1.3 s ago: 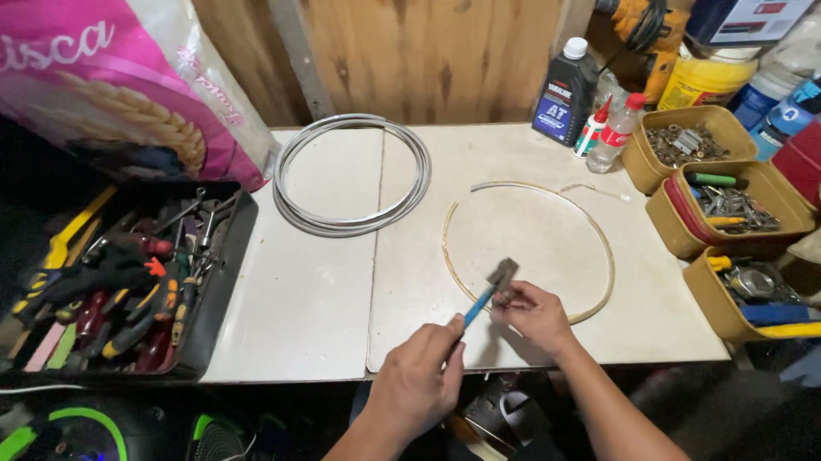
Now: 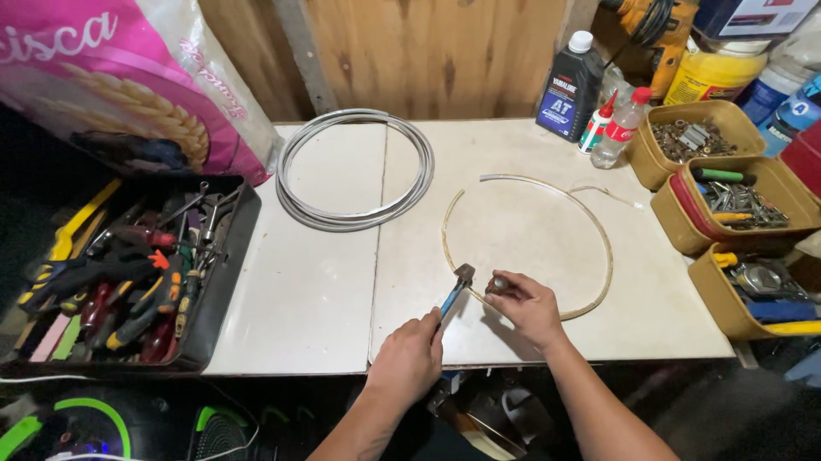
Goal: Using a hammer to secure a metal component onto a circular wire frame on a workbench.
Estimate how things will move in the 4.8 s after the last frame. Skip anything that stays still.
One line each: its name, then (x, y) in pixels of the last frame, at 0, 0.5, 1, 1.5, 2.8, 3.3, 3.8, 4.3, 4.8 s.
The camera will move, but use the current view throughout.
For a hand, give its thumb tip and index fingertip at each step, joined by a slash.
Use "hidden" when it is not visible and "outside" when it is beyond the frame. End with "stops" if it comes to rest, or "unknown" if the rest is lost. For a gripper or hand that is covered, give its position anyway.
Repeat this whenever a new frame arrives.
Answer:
blue-handled hammer: (450, 298) (453, 290) (495, 281) (463, 290) (459, 298) (482, 303) (468, 295) (463, 303) (462, 300)
red-handled chisel with metal cap: (498, 286) (494, 287) (496, 286) (499, 285) (500, 290) (502, 295) (506, 294) (515, 285) (518, 287)
left hand: (439, 336)/(440, 313) (443, 333)/(440, 302) (467, 339)/(464, 309) (450, 335)/(450, 304) (448, 336)/(445, 310) (463, 350)/(462, 315) (457, 338)/(453, 304) (449, 348)/(447, 314) (447, 343)/(446, 312)
right hand: (489, 299)/(494, 274) (486, 302)/(490, 277) (489, 300)/(491, 285) (489, 300)/(492, 278) (493, 304)/(495, 281) (492, 305)/(496, 284) (492, 303)/(496, 282) (516, 289)/(518, 273) (514, 295)/(516, 274)

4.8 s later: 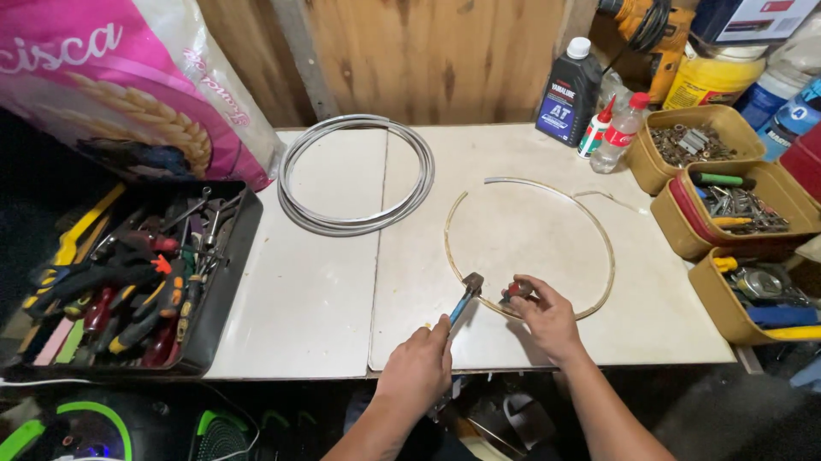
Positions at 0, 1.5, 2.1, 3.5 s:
blue-handled hammer: (460, 305) (471, 294) (494, 315) (351, 313)
red-handled chisel with metal cap: (517, 291) (508, 298) hidden (579, 331)
left hand: (446, 348)/(445, 317) (459, 339)/(457, 305) (473, 355)/(478, 320) (347, 353)/(339, 328)
right hand: (513, 299)/(515, 278) (500, 311)/(503, 290) (500, 307)/(502, 302) (560, 333)/(567, 328)

